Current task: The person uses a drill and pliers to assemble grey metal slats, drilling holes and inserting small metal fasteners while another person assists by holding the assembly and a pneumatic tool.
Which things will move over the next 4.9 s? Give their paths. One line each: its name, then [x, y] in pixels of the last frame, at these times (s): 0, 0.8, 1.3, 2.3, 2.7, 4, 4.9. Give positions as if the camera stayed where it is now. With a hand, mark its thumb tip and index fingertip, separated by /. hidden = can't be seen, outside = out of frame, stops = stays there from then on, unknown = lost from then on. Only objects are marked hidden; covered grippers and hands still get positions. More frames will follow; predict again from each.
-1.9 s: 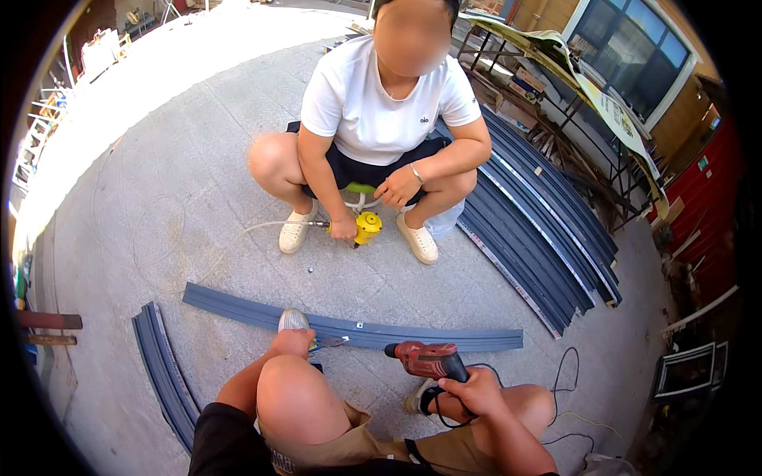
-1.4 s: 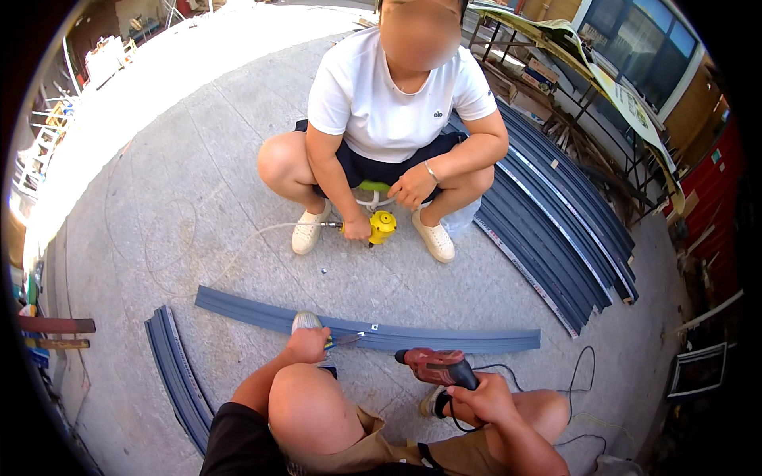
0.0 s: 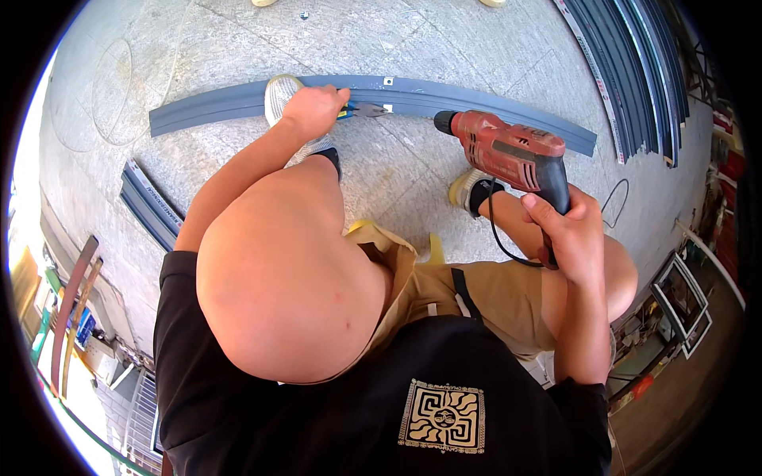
red corded electric drill: [510, 152] [515, 156] [511, 163] [507, 170] [506, 165] [492, 158] [487, 157]
left hand: [328, 108]/[335, 99] [319, 105]/[325, 99] [319, 110]/[322, 105] [318, 113]/[323, 109] [325, 110]/[326, 107] [333, 110]/[333, 106] [333, 109]/[332, 105]
right hand: [528, 193]/[534, 203] [526, 198]/[530, 208] [522, 204]/[531, 204] [521, 213]/[528, 196] [518, 205]/[528, 204] [506, 196]/[519, 201] [500, 194]/[515, 198]

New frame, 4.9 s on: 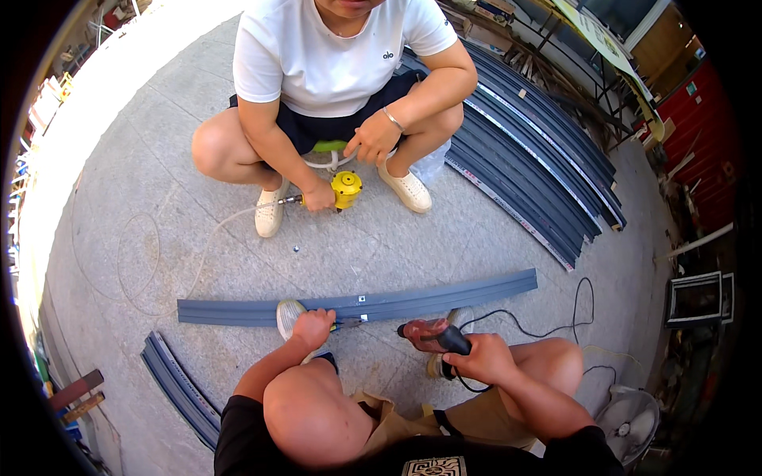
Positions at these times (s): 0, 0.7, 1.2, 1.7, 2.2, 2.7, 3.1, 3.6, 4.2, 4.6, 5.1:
red corded electric drill: [433, 336] [429, 333] [428, 331] [450, 317] [448, 318] [439, 320] [436, 319] [433, 320] [434, 321] [431, 323] [428, 324]
right hand: [447, 357]/[463, 355] [440, 353]/[458, 355] [438, 350]/[454, 357] [460, 332]/[469, 344] [457, 333]/[468, 344] [449, 335]/[461, 346] [446, 338]/[457, 348] [442, 341]/[452, 347] [445, 343]/[453, 345] [442, 344]/[453, 348] [437, 344]/[449, 349]

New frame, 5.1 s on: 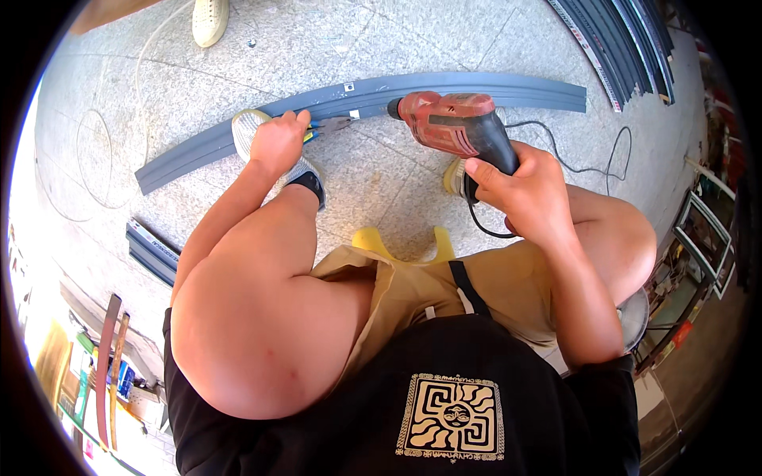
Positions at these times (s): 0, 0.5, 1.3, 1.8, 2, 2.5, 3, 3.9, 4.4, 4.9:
red corded electric drill: [457, 126] [428, 127] [410, 137] [402, 138] [402, 138] [397, 137] [398, 137] [386, 130] [390, 125] [388, 123]
left hand: [294, 129]/[297, 123] [299, 128]/[302, 123] [305, 126]/[306, 119] [308, 125]/[308, 118] stops
right hand: [471, 164]/[487, 172] [444, 166]/[462, 161] [428, 171]/[444, 158] [429, 172]/[441, 145] [428, 171]/[439, 142] [423, 168]/[437, 140] [423, 168]/[435, 138] [429, 158]/[408, 103] [432, 147]/[409, 97] [434, 146]/[413, 100]

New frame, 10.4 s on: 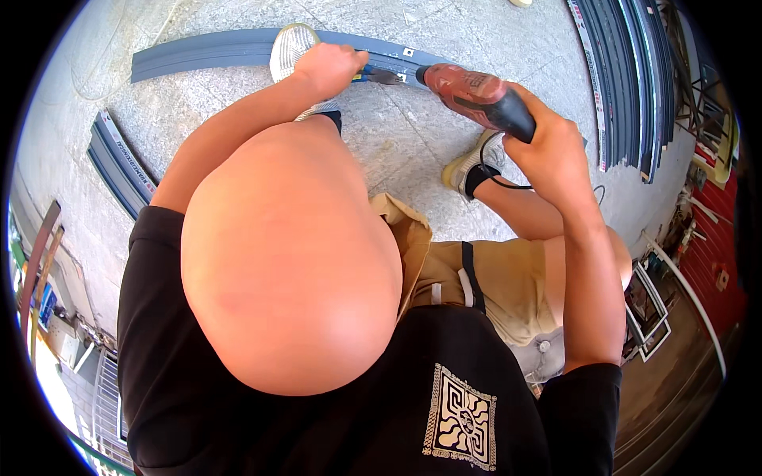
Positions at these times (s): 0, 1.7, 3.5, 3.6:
red corded electric drill: [479, 99] [624, 167] [603, 169] [603, 169]
pliers with blue and yellow handles: [374, 75] hidden [232, 69] [205, 67]
right hand: [515, 134]/[510, 86] [623, 195]/[625, 192] [607, 198]/[610, 181] [605, 199]/[610, 180]

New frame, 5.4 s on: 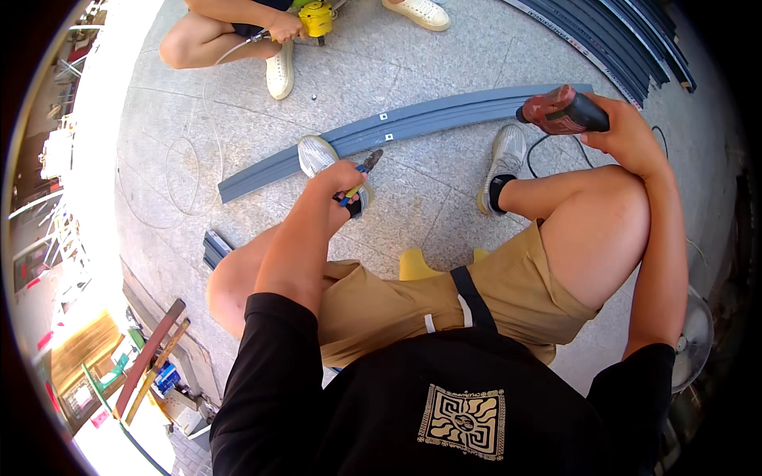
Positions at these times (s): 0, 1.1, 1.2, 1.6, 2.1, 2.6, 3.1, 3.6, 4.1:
red corded electric drill: [563, 112] [546, 105] [545, 105] [542, 103] [540, 104] [544, 106] stops
pliers with blue and yellow handles: [362, 174] [365, 156] [365, 156] [369, 150] [369, 152] [370, 153] [371, 151] [361, 149] [341, 133]
left hand: [366, 173]/[359, 180] [364, 159]/[361, 161] [363, 159]/[359, 159] [368, 155]/[357, 145] [354, 159]/[352, 151] [354, 158]/[353, 151] [353, 155]/[353, 148] [342, 152]/[344, 142] [329, 153]/[323, 139]
right hand: [589, 134]/[580, 100] [576, 127]/[562, 90] [576, 126]/[562, 89] [572, 125]/[557, 89] [571, 126]/[558, 92] [573, 127]/[561, 93] [574, 127]/[561, 95] [574, 127]/[560, 92] [576, 125]/[566, 97]

